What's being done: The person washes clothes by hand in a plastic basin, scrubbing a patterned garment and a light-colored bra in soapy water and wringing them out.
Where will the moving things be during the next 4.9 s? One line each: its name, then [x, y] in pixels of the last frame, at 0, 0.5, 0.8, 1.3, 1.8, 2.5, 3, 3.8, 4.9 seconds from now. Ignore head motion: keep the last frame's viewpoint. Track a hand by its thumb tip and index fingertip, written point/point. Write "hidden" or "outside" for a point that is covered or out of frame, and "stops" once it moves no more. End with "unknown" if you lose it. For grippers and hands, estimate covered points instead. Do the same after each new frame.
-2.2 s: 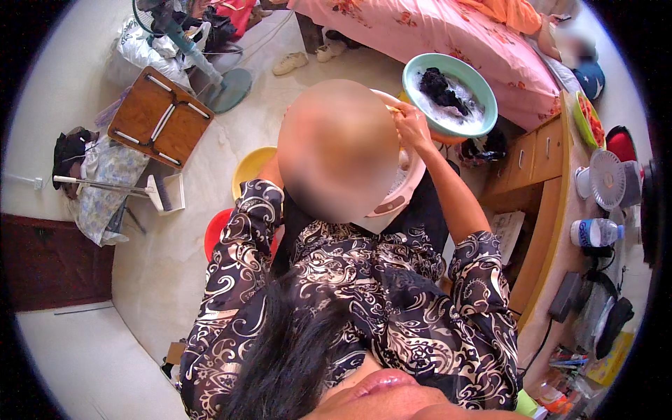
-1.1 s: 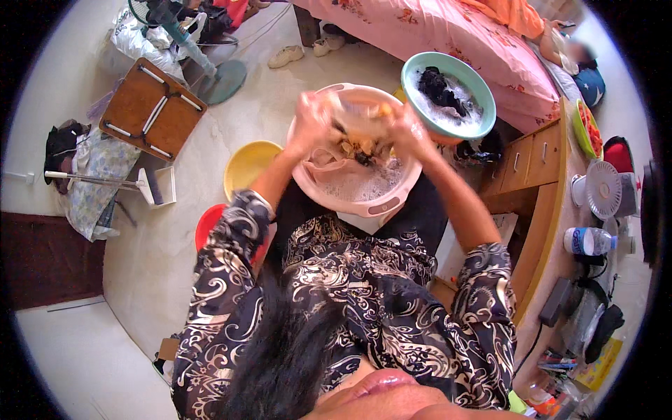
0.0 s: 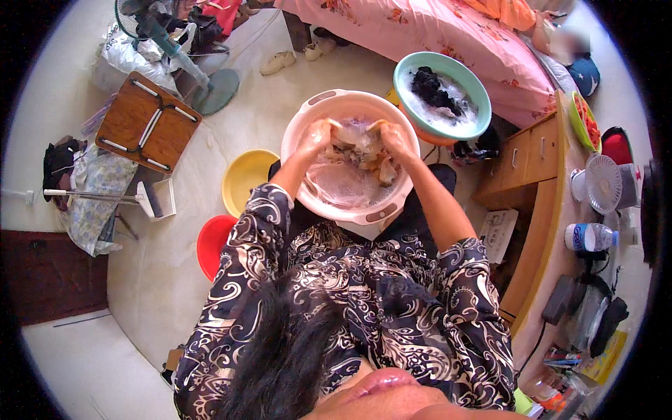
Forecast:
cream, orange and black patterned garment: [362, 149] [365, 78] [353, 71] [359, 153] [357, 179] [358, 114] [359, 77] [366, 170] [361, 88]
left hand: [335, 125]/[336, 127] outside outside [348, 153]/[350, 140] [357, 176]/[353, 170] [326, 63]/[316, 62] outside [351, 161]/[344, 145] [304, 12]/[305, 7]
right hand: [383, 126]/[376, 129] [404, 36]/[398, 25] [416, 16]/outside [361, 150]/[363, 135] [362, 173]/[362, 159] [397, 80]/[386, 84] [401, 25]/[392, 17] [361, 167]/[362, 160] [427, 32]/[407, 36]

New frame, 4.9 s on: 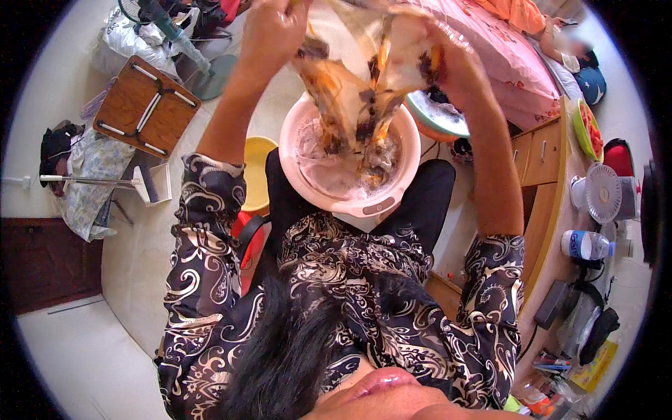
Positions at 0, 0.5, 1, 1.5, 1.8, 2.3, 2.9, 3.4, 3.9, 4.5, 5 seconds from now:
cream, orange and black patterned garment: [362, 79] [355, 156] [364, 177] [358, 159] [359, 163] [353, 173] [350, 172] [352, 163] [351, 182] [351, 148] [355, 80]
left hand: [309, 2]/outside [346, 164]/[347, 143] [342, 181]/[340, 180] [340, 142]/[344, 128] [345, 166]/[352, 144] [341, 163]/[337, 156] [330, 142]/[333, 148] [343, 178]/[349, 158] [347, 199]/[344, 193] [324, 117]/[323, 118] outside
right hand: [431, 26]/[410, 29] [356, 158]/[357, 143] [349, 153]/[354, 149] [370, 126]/[365, 131] [374, 145]/[374, 136] [350, 170]/[348, 155] [371, 135]/[365, 135] [375, 154]/[373, 143] [355, 185]/[353, 179] [383, 122]/[383, 122] [410, 3]/outside

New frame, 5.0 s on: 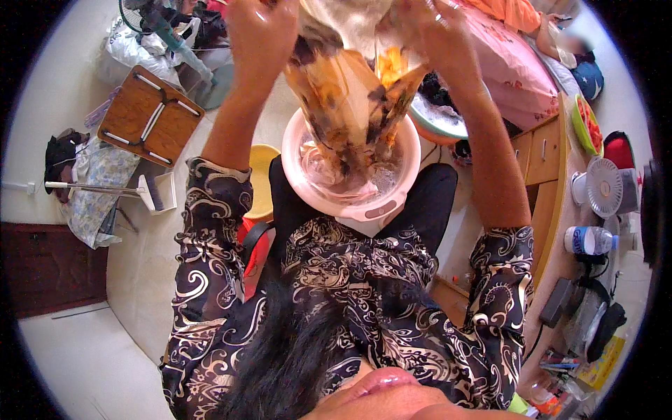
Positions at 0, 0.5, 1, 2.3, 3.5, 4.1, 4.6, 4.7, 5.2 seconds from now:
cream, orange and black patterned garment: [354, 84] [353, 159] [363, 181] [355, 142] [355, 158] [353, 146] [357, 172] stops
left hand: outside [337, 143]/[338, 139] [355, 179]/[356, 168] [330, 104]/[332, 100] [335, 122]/[339, 122] [320, 99]/[324, 102] [349, 176]/[349, 157] [348, 174]/[347, 158] [347, 155]/[344, 158]
right hand: [406, 6]/[404, 1] [365, 140]/[363, 132] [357, 172]/[360, 160] [382, 106]/[377, 114] [369, 123]/[368, 131] [382, 105]/[373, 111] [358, 172]/[355, 160] [355, 173]/[352, 166] [360, 154]/[361, 157]

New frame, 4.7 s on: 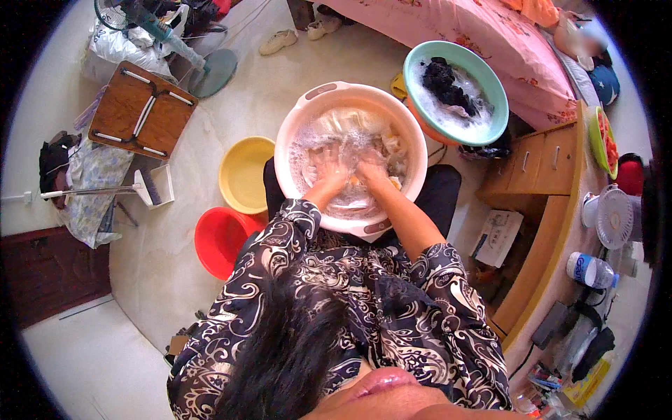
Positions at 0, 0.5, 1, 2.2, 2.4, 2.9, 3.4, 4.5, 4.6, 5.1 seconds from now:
cream, orange and black patterned garment: [359, 163] [359, 164] [357, 130] [335, 99] [329, 104] [342, 87] [351, 97] [353, 152] stops
left hand: [349, 161]/[347, 145] [348, 143]/[345, 146] [346, 75]/[339, 48] [342, 78]/[345, 55] [332, 85]/[341, 57] [348, 60]/[349, 34] [356, 64]/[361, 45] [349, 88]/[357, 89] [354, 89]/[359, 91] [368, 95]/[368, 101]
right hand: [356, 161]/[352, 152] [362, 142]/[362, 144] [356, 62]/[355, 74] [375, 127]/[375, 137] [363, 134]/[375, 105] [335, 144]/[340, 101] [345, 125]/[351, 77] [349, 132]/[333, 144] [347, 133]/[334, 144] [332, 129]/[337, 121]

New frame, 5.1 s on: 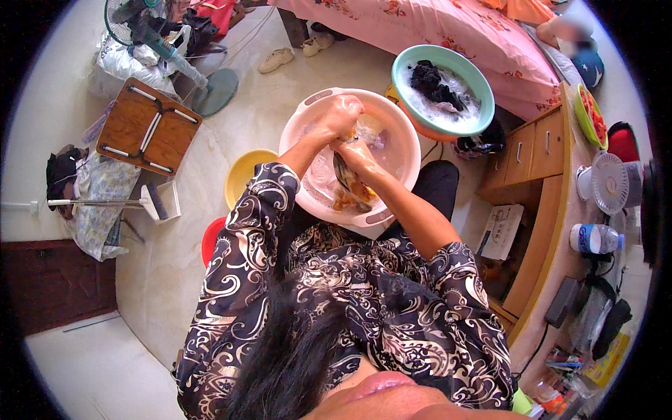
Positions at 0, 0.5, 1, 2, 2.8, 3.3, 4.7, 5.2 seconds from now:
cream, orange and black patterned garment: [349, 163] [359, 124] [365, 125] [373, 128] [356, 146] [337, 192] [241, 106] [197, 175]
light pink bra: [323, 182] [323, 182] [323, 182] [323, 182] [323, 182] [323, 182] [323, 182] [350, 182]
left hand: [359, 106]/[361, 112] [314, 105]/[321, 106] [320, 121]/[350, 115] [354, 137]/[365, 143] [320, 124]/[330, 121] [365, 129]/[363, 147] [256, 103]/[245, 86] [191, 155]/[190, 151]
right hand: [328, 140]/[332, 133] [350, 103]/[351, 104] [366, 115]/[364, 113] [362, 125]/[362, 119] [350, 145]/[359, 137] [331, 209]/[332, 204] [287, 111]/[284, 72] [358, 180]/[361, 172]

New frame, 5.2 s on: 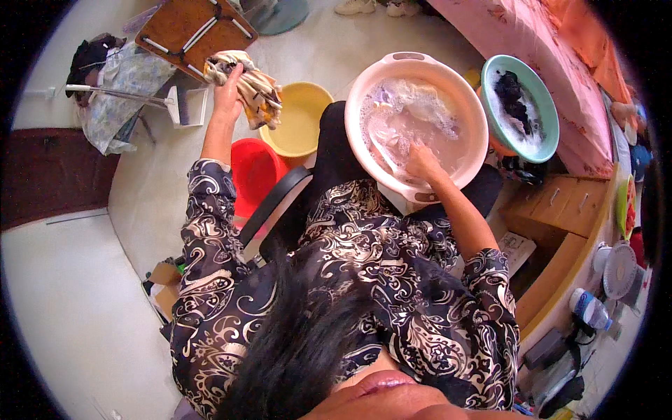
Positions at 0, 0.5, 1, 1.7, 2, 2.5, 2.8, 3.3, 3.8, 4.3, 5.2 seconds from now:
cream, orange and black patterned garment: [247, 86] [252, 110] [267, 105] [305, 120] stops
light pink bra: [399, 152] [403, 154] [402, 152] [398, 141] [401, 138] [406, 159] [400, 152] [400, 146] [411, 138] [411, 136] [415, 143]
left hand: [241, 65]/[240, 61] [247, 86]/[248, 84] [261, 91]/[264, 91] [265, 74]/[259, 68] [393, 105]/[391, 80] [403, 154]/[403, 145] [401, 138]/[399, 130] [396, 115]/[402, 120] [397, 102]/[412, 115] [407, 112]/[414, 119] [415, 133]/[400, 99]
right hand: [403, 152]/[407, 145] [416, 140]/[423, 148] [422, 142]/[426, 149] [420, 140]/[422, 142] [425, 146]/[429, 140] [416, 146]/[418, 136] [409, 139]/[409, 139] [413, 128]/[419, 130] [395, 117]/[399, 128] [417, 114]/[418, 124] [433, 124]/[443, 118]

